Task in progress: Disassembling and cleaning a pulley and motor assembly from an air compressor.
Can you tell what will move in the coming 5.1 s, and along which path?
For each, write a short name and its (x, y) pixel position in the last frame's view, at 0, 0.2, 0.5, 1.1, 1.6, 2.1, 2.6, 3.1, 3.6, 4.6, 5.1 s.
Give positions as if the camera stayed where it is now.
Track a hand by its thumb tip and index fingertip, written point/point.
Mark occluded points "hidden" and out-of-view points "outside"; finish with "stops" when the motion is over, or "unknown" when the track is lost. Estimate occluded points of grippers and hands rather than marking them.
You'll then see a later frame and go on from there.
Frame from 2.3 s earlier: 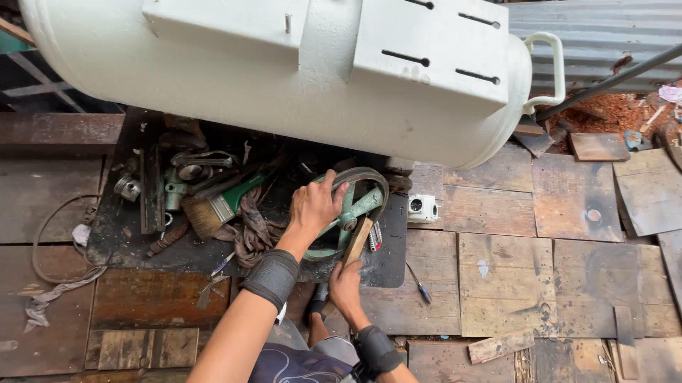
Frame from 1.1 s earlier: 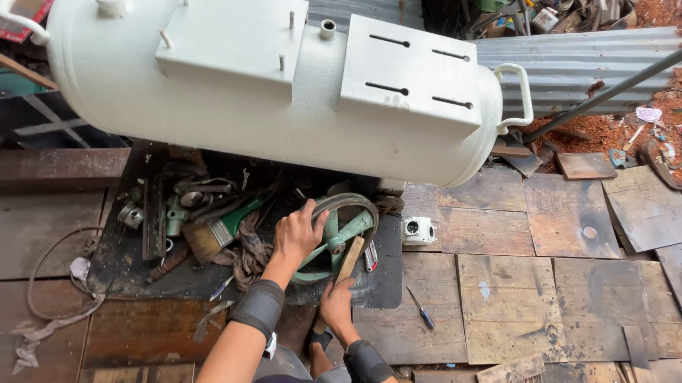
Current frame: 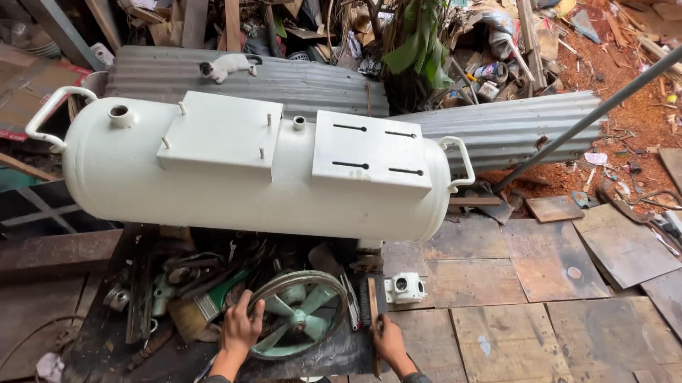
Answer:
green spoked pulley with crankshaft assembly: (297, 315) (298, 311) (291, 310) (294, 313) (308, 303) (304, 303) (298, 329) (300, 335) (296, 345) (297, 298) (308, 296)
wooden-handled wire brush: (373, 314) (377, 307) (373, 301) (363, 274) stops
left hand: (262, 298)/(253, 290) (260, 297)/(249, 288) (247, 300)/(238, 290) (270, 302)/(258, 295) (286, 298)/(273, 290) (291, 319)/(268, 303) (288, 377)/(272, 353) outside/(275, 363) outside (273, 337)/(274, 318) (237, 316)/(246, 302)
right hand: (371, 326)/(378, 319) (374, 322)/(382, 314) (373, 301)/(379, 291) (300, 288)/(308, 267) (327, 304)/(335, 300) (332, 310)/(337, 304) (335, 344)/(332, 326) (307, 285)/(317, 262) (283, 306)/(296, 307) (295, 286)/(307, 279) (344, 271)/(343, 277)

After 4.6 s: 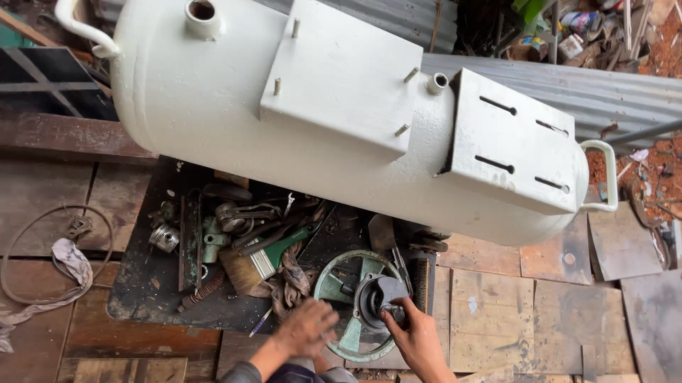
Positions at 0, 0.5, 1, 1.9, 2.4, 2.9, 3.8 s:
wooden-handled wire brush: (429, 285) (432, 292) (439, 299) (420, 307) (375, 305) (372, 302) (379, 297)
blue-handled screwdriver: (431, 320) (431, 320) (431, 320) (431, 320) (431, 320) (431, 320) (412, 275)
yellow-handled screwdriver: hidden hidden hidden (369, 288) (369, 288) (369, 288) (355, 290)
left hand: (331, 337)/(333, 317) (287, 295)/(296, 280) (317, 309)/(322, 287) unknown
right hand: (383, 314)/(393, 306) (432, 304)/(420, 300) (449, 309)/(425, 309) (411, 324)/(405, 329) (373, 320)/(378, 324) (368, 314)/(378, 312) (381, 309)/(389, 307)

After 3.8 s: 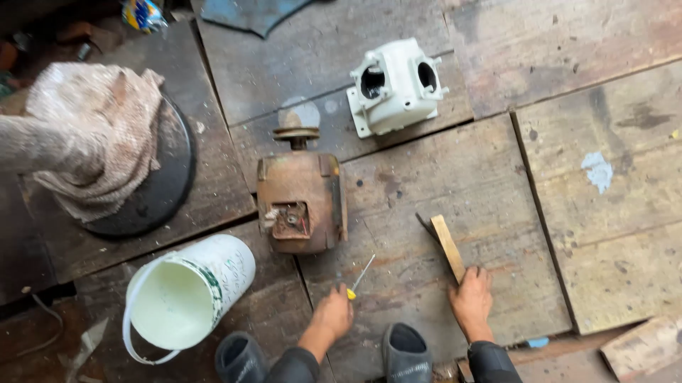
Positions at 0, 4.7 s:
wooden-handled wire brush: (449, 250) outside

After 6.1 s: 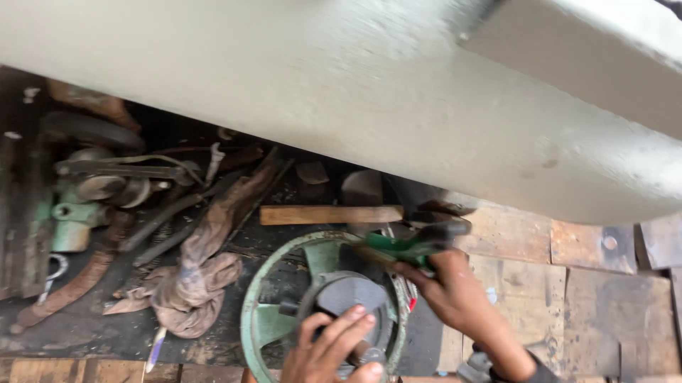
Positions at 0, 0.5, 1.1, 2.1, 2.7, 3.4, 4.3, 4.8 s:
green spoked pulley with crankshaft assembly: (325, 312) (339, 319) (341, 325) (381, 317) (398, 316) (364, 317) (358, 320) (372, 315)
green-handled paintbrush: (396, 250) (400, 239) (426, 316) (367, 380) outside (393, 377) outside (397, 365)
left hand: (377, 368)/(385, 361) (375, 365)/(376, 368) (378, 378)/(379, 369) (375, 354)/(359, 360) (373, 367)/(343, 355) (324, 375)/(315, 341) (316, 369)/(310, 338) (351, 367)/(341, 341)
right hand: (401, 263)/(400, 245) (399, 266)/(410, 263) (419, 333)/(421, 320) outside/(360, 364) outside/(352, 353) outside/(370, 354) outside/(358, 365) (394, 364)/(383, 341)

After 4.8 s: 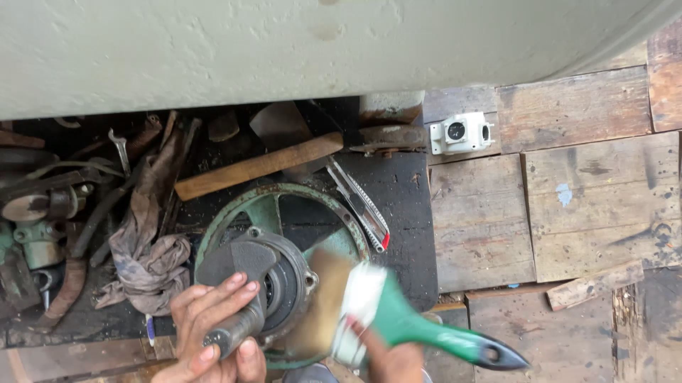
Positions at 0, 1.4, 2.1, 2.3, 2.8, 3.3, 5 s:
green spoked pulley with crankshaft assembly: (279, 277) (285, 283) (286, 282) (286, 288) (282, 279) (283, 280) (244, 274)
green-handled paintbrush: (384, 315) (355, 296) (359, 308) (345, 304) (361, 284) (346, 285) hidden
left hand: (248, 332)/(236, 308) (253, 333)/(248, 297) (228, 346)/(237, 329) (232, 348)/(236, 335) (238, 335)/(239, 333) (247, 343)/(245, 328) (241, 324)/(197, 332)
right hand: (372, 315)/(373, 293) (333, 300)/(344, 283) (333, 325)/(336, 308) (329, 314)/(336, 313) (336, 309)/(340, 284) (335, 299)/(344, 297) unknown

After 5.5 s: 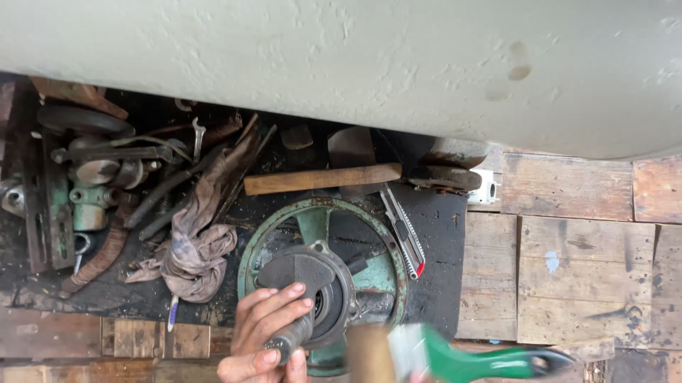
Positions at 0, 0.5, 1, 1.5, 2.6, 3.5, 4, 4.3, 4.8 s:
green spoked pulley with crankshaft assembly: (320, 285) (333, 294) (336, 299) (371, 310) (366, 345) (359, 341) (353, 351) (336, 358) (343, 280)
green-handled paintbrush: hidden hidden (417, 324) (453, 356) stops
silver utility knife with red end: (403, 233) (403, 233) (403, 233) (408, 225) outside outside outside (402, 368) (411, 359)
left hand: (297, 337)/(284, 326) (338, 337)/(316, 340) (369, 327)/(337, 331) (327, 317)/(298, 319) (356, 360)/(356, 349) outside/(334, 376) (353, 370)/(346, 359) (358, 371)/(351, 321) (292, 306)/(297, 314)

